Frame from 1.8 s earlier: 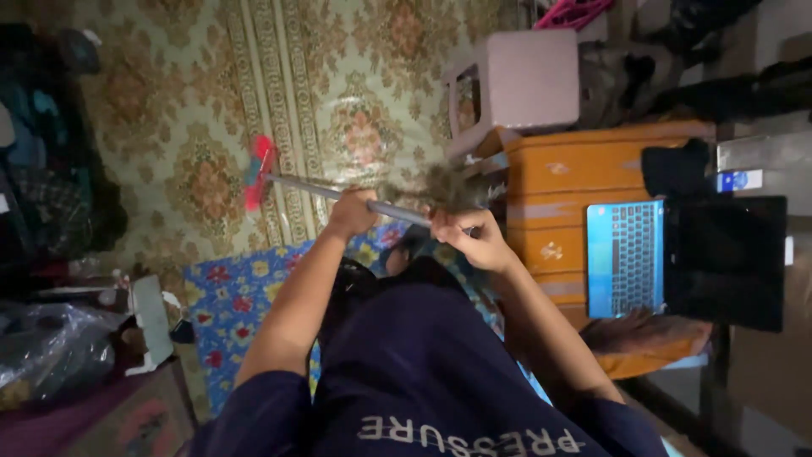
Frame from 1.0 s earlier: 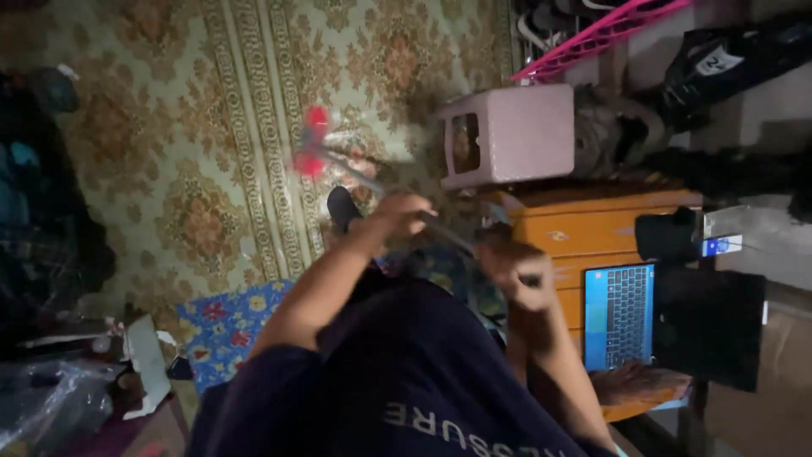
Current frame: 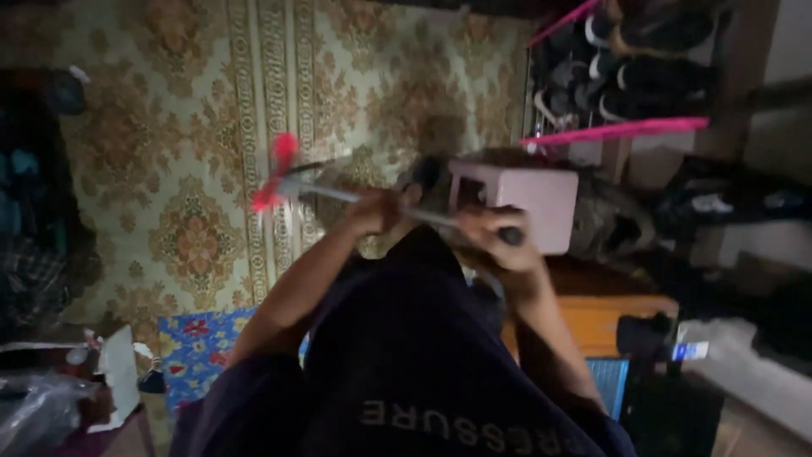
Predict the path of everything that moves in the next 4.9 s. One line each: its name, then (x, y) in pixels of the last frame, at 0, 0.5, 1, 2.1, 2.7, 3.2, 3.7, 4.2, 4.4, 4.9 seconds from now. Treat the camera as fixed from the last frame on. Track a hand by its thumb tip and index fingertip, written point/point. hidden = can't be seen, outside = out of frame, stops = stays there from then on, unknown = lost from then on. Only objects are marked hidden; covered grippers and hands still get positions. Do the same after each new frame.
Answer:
red broom with grey handle: (332, 193) (474, 104) (423, 97) (173, 121) (30, 10) (61, 157) outside outside outside outside
left hand: (428, 218)/(418, 216) (511, 153)/(514, 140) (467, 123)/(473, 110) (265, 96)/(267, 91) (189, 8)/outside (128, 89)/(126, 87) outside (80, 27)/(81, 39) (11, 39)/(14, 45) outside
right hand: (474, 232)/(480, 235) (704, 168)/(696, 166) (592, 103)/(589, 116) (275, 6)/(291, 2) outside outside outside outside outside outside

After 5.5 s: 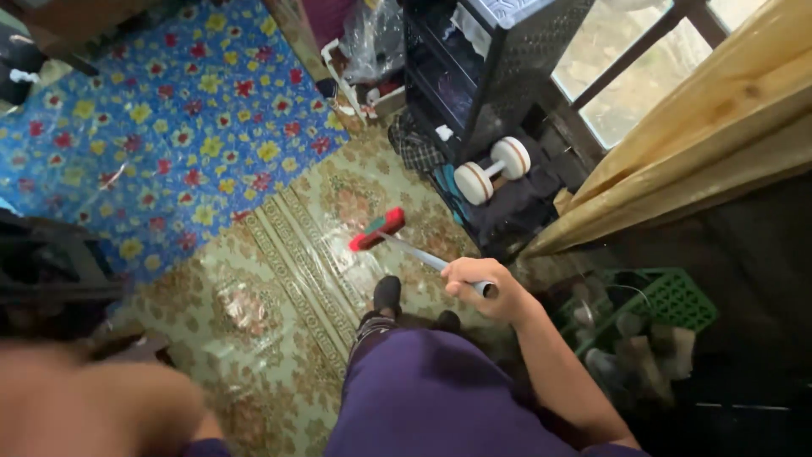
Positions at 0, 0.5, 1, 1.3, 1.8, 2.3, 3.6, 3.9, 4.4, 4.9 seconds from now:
red broom with grey handle: (420, 255) (458, 283) (417, 286) (366, 307) (305, 335) (301, 345) (152, 385) (265, 347) (287, 352) (375, 301)
left hand: (190, 207)/(138, 188) (339, 298)/(306, 291) (223, 326)/(195, 325) outside (181, 410)/(131, 416) (394, 320)/(382, 327) (249, 358)/(247, 358) (369, 328)/(363, 332) (362, 327)/(356, 327) (448, 298)/(444, 293)
right hand: (448, 287)/(457, 290) (489, 312)/(495, 307) (456, 292)/(460, 298) (395, 315)/(406, 319) (387, 323)/(390, 316) (383, 395)/(409, 384) (254, 430)/(264, 420) (298, 448)/(331, 435) (361, 342)/(372, 347) (484, 370)/(497, 356)

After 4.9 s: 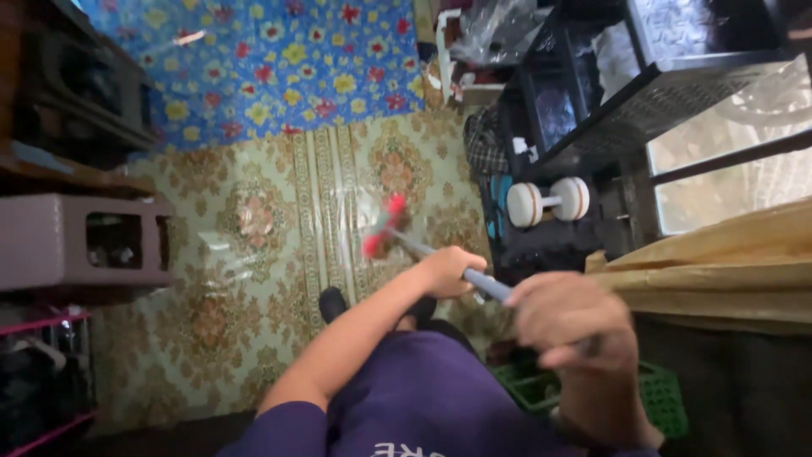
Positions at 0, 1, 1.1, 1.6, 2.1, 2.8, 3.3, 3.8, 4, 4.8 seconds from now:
red broom with grey handle: (421, 249) (492, 275) (486, 255) (305, 203) (296, 160) (225, 177) (383, 96) (336, 116) (350, 77) (241, 69)
left hand: (473, 283)/(471, 277) (480, 279)/(473, 268) (490, 272)/(477, 263) (380, 231)/(367, 235) (395, 190)/(381, 197) (311, 198)/(302, 206) (457, 163)/(454, 162) (374, 170)/(376, 166) (404, 133)/(393, 138) (313, 113)/(309, 109)
right hand: (548, 347)/(555, 342) (529, 388)/(545, 375) (478, 351)/(507, 342) (385, 248)/(398, 253) (350, 178)/(360, 197) (321, 168)/(342, 186) (478, 64)/(483, 95) (444, 91)/(444, 113) (491, 53)/(491, 80) (334, 6)/(334, 30)

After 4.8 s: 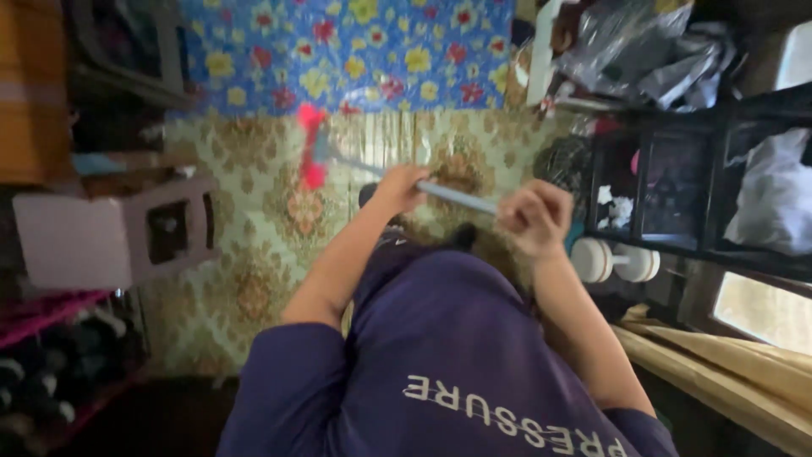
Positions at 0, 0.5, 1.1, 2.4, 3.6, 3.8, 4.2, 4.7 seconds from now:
red broom with grey handle: (372, 170) (402, 132) (333, 101) (427, 37) (253, 24) (246, 42) outside outside
left hand: (424, 191)/(421, 187) (497, 178)/(484, 179) (402, 141)/(404, 139) (484, 102)/(482, 90) (330, 131)/(328, 126) (324, 169)/(315, 160) (226, 28)/(234, 26) outside
right hand: (532, 200)/(518, 213) (630, 220)/(600, 243) (486, 127)/(482, 152) (598, 25)/(577, 50) (152, 92)/(171, 102) (81, 116)/(130, 147) outside outside

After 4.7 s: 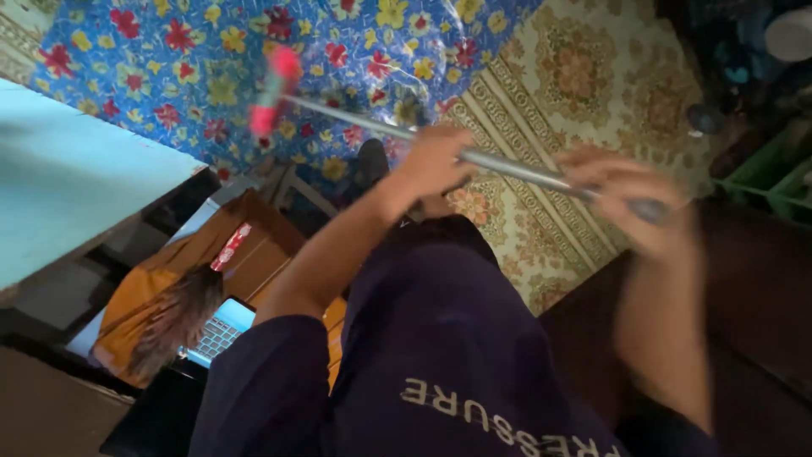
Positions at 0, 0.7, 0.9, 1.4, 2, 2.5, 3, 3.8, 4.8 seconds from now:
red broom with grey handle: (393, 132) (409, 103) (382, 66) (520, 25) outside outside outside outside outside
left hand: (472, 165)/(463, 151) (419, 141)/(425, 131) (402, 127)/(406, 112) (528, 135)/(514, 131) (452, 41)/(460, 36) (551, 68)/(548, 65) (535, 8)/(536, 2) outside (480, 22)/(487, 15)
right hand: (601, 209)/(589, 206) (524, 210)/(520, 203) (522, 190)/(521, 189) (493, 96)/(535, 116) (573, 15)/(558, 33) (712, 66)/(725, 91) (687, 74)/(677, 75) outside (634, 45)/(614, 51)

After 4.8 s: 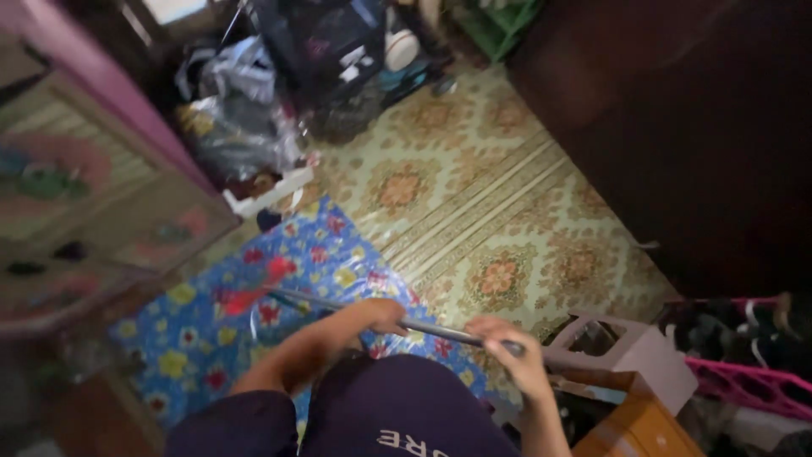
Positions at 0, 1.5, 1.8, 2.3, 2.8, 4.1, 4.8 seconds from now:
red broom with grey handle: (332, 306) (339, 350) (331, 360) outside (467, 408) (475, 252) (555, 290)
left hand: (407, 339)/(398, 327) (345, 355)/(347, 355) (368, 364)/(356, 364) outside (436, 395)/(435, 388) (452, 312)/(452, 310) (532, 337)/(542, 337)
right hand: (486, 343)/(483, 343) (356, 415)/(371, 426) (361, 437)/(363, 437) outside outside (544, 349)/(541, 363) (580, 328)/(595, 337)

